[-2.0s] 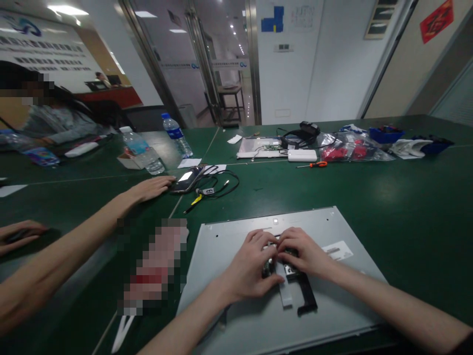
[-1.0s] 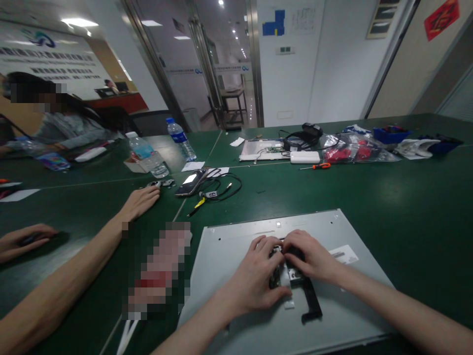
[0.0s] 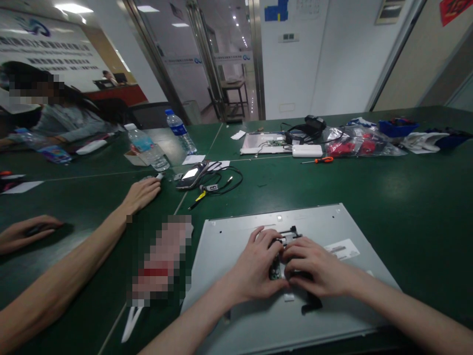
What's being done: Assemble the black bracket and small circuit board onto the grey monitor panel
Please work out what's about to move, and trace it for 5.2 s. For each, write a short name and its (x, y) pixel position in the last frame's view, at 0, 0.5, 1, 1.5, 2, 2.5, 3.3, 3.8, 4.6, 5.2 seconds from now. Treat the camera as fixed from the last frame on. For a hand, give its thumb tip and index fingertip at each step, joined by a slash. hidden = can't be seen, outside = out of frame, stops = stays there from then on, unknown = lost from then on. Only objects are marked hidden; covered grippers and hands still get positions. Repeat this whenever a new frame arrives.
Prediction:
left hand: (294, 288)/(289, 258) (296, 291)/(290, 258) (295, 294)/(289, 257) (285, 277)/(291, 258) (287, 282)/(291, 257) (286, 282)/(292, 259) (290, 286)/(296, 262) stops
right hand: (292, 283)/(287, 280) (291, 282)/(285, 276) (290, 282)/(286, 277) (291, 284)/(286, 275) (290, 276)/(289, 269) (292, 276)/(282, 265) (293, 280)/(282, 264) (292, 277)/(281, 262) stops

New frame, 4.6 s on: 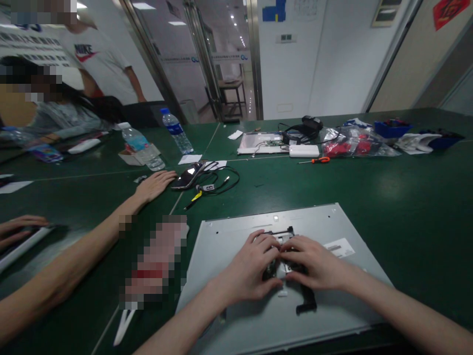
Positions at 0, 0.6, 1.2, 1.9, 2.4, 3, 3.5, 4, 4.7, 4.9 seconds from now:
white ribbon cable: (282, 284) (283, 285) (285, 294) (285, 291) (284, 294) (284, 293) (285, 292) (285, 291) (283, 288) (284, 285)
right hand: (289, 277)/(276, 261) (287, 275)/(278, 260) (287, 280)/(283, 271) (287, 285)/(283, 273) (284, 284)/(277, 275) (286, 276)/(282, 277) (286, 278)/(281, 276) (289, 280)/(280, 273) (291, 282)/(283, 274) (290, 278)/(284, 266)

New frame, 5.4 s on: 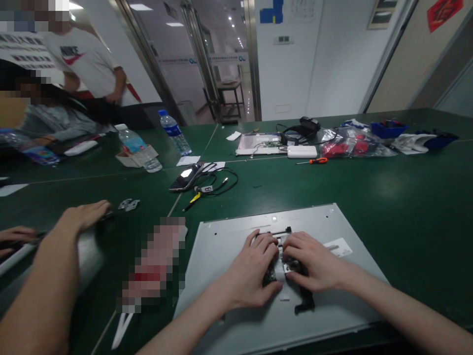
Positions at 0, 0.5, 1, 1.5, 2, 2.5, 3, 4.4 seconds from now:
white ribbon cable: (284, 286) (282, 289) (281, 289) (281, 289) (281, 291) (279, 292) (279, 295) (283, 292)
right hand: (290, 274)/(288, 266) (290, 276)/(286, 266) (291, 276)/(286, 268) (289, 277)/(278, 270) (285, 282)/(275, 278) (284, 283)/(273, 278) (285, 281)/(280, 284) (286, 283)/(276, 266)

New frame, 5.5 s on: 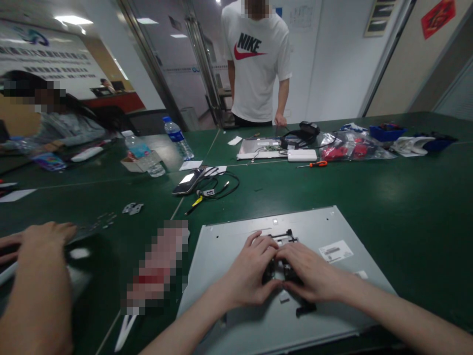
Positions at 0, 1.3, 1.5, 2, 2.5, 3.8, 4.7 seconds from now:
right hand: (287, 286)/(274, 265) (286, 285)/(275, 265) (286, 285)/(275, 265) (290, 285)/(278, 266) (288, 283)/(280, 269) (285, 274)/(279, 268) (286, 280)/(280, 273)

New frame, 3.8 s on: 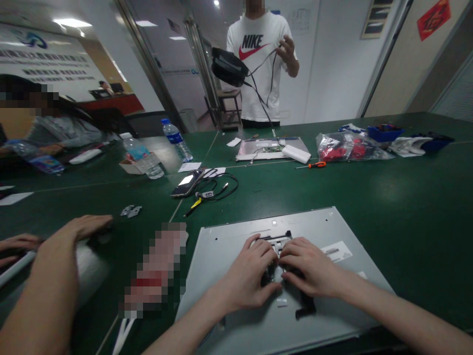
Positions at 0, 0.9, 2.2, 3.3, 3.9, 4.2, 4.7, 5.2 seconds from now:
right hand: (284, 276)/(278, 270) (286, 282)/(280, 275) (286, 283)/(281, 282) (285, 284)/(283, 283) (286, 285)/(281, 281) (287, 287)/(280, 280) (282, 286)/(277, 282) (282, 284)/(276, 282)

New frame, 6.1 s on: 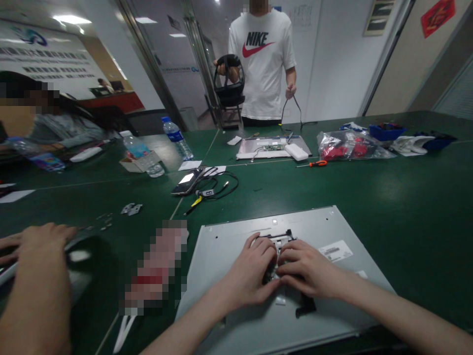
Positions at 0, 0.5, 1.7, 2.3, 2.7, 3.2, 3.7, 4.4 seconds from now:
left hand: (281, 282)/(282, 266) (280, 283)/(282, 266) (286, 297)/(283, 262) (281, 291)/(282, 263) (284, 296)/(283, 262) (286, 297)/(283, 262) (281, 289)/(284, 264) (283, 285)/(283, 264)

